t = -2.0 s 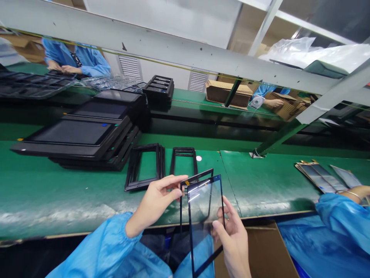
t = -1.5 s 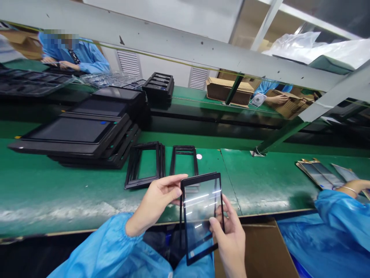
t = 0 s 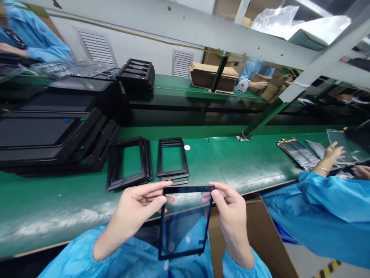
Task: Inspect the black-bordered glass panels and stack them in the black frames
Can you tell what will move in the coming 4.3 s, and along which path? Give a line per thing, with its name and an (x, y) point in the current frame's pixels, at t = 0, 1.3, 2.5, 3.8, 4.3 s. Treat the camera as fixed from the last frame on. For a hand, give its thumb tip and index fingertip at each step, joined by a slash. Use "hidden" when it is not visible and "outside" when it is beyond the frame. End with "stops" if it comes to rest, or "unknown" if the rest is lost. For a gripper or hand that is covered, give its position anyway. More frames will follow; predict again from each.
black-bordered glass panel: (185, 222) (181, 211) (176, 225) (179, 217) (163, 221)
thin black frame: (185, 222) (181, 211) (176, 225) (179, 217) (163, 221)
left hand: (170, 196)/(172, 183) (164, 189)/(156, 183) (175, 195)/(177, 189) (177, 196)/(181, 192) (156, 200)/(164, 177)
right hand: (211, 187)/(208, 185) (220, 190)/(210, 195) (209, 190)/(198, 198) (209, 196)/(206, 195) (193, 190)/(191, 187)

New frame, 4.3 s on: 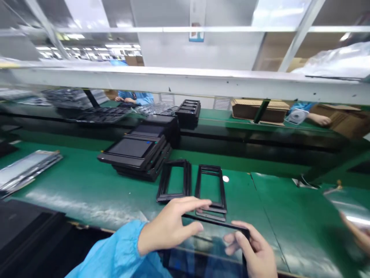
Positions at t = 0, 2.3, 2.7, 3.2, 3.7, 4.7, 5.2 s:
black-bordered glass panel: (205, 249) (131, 146) stops
thin black frame: (205, 249) (131, 147) stops
black-bordered glass panel: hidden (300, 263) (233, 257) (229, 262) (229, 255) (226, 249) (226, 254)
thin black frame: (210, 186) (216, 184) (221, 224) (220, 229) (225, 247) (226, 251) (225, 256)
left hand: (201, 223)/(209, 202) (210, 160)/(210, 159) (208, 203)/(213, 193) (206, 208)/(210, 195) (212, 215)/(213, 201) (210, 212)/(210, 197) (212, 219)/(212, 205)
right hand: (237, 229)/(233, 225) (307, 274)/(335, 263) (242, 244)/(251, 226) (238, 248)/(247, 228) (238, 247)/(250, 229) (235, 244)/(247, 226) (253, 239)/(262, 219)

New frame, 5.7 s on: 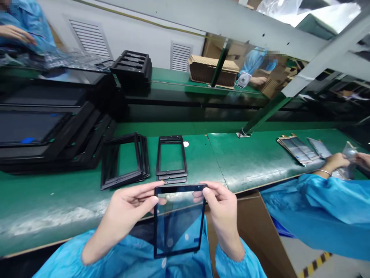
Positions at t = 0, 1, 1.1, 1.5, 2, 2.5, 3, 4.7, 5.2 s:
black-bordered glass panel: (179, 220) (174, 209) (173, 209) (173, 210) (174, 219) (176, 227) (183, 221) (168, 229) (144, 174)
thin black frame: (179, 220) (174, 209) (173, 209) (173, 210) (174, 219) (176, 227) (183, 221) (168, 229) (144, 174)
left hand: (160, 196)/(163, 182) (158, 187)/(153, 182) (157, 187)/(153, 182) (152, 186)/(150, 176) (181, 201)/(190, 196) (171, 190)/(174, 183) (180, 212)/(187, 188) (176, 205)/(185, 200) (116, 184)/(127, 165)
right hand: (203, 185)/(199, 185) (212, 186)/(205, 202) (211, 186)/(204, 202) (209, 192)/(205, 188) (198, 198)/(194, 193) (208, 187)/(196, 194) (190, 195)/(185, 197) (190, 200)/(189, 196) (178, 169)/(179, 163)

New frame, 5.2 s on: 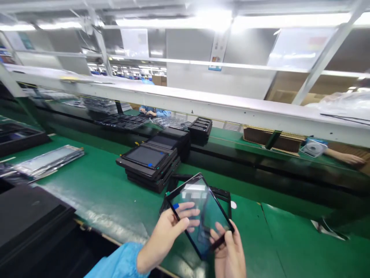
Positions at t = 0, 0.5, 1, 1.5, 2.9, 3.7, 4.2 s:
black-bordered glass panel: (199, 216) (174, 143) (163, 142) stops
thin black frame: (199, 216) (174, 143) (163, 142) stops
black-bordered glass panel: hidden hidden (315, 273) outside (279, 269) (279, 272) outside
thin black frame: (219, 213) (219, 213) (219, 213) (221, 211) (225, 216) (234, 200) (254, 213)
left hand: (189, 214)/(192, 201) (171, 151)/(170, 147) (178, 145)/(176, 142) (219, 185)/(217, 179) (228, 191)/(226, 188) (236, 177)/(234, 175) (241, 187)/(241, 179)

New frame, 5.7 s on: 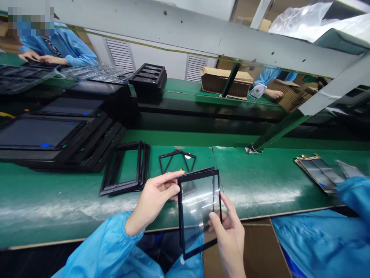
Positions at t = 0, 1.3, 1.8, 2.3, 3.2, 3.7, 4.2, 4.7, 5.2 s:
black-bordered glass panel: (201, 214) (200, 212) (197, 225) (195, 226) (188, 212) (189, 216) (188, 225) (187, 227) (192, 224)
thin black frame: (198, 208) (200, 212) (197, 225) (195, 226) (188, 212) (189, 216) (188, 225) (187, 227) (192, 224)
left hand: (182, 185)/(183, 172) (183, 184)/(184, 172) (184, 198)/(186, 185) (178, 197)/(180, 186) (177, 191)/(171, 183) (176, 192)/(174, 175) (188, 202)/(196, 200) (188, 195)/(193, 192) (188, 203)/(191, 184)

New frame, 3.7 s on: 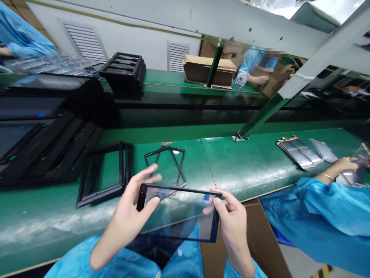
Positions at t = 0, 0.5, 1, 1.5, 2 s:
black-bordered glass panel: (178, 213) (178, 222) (177, 224) (182, 220) (186, 208)
thin black frame: (178, 213) (178, 222) (177, 224) (182, 220) (186, 208)
left hand: (162, 191)/(159, 173) (176, 199)/(185, 195) (176, 192)/(181, 187) (176, 199)/(179, 179) (164, 187)/(163, 179)
right hand: (212, 194)/(209, 190) (209, 198)/(207, 195) (210, 188)/(197, 190) (205, 189)/(195, 196) (225, 190)/(216, 183)

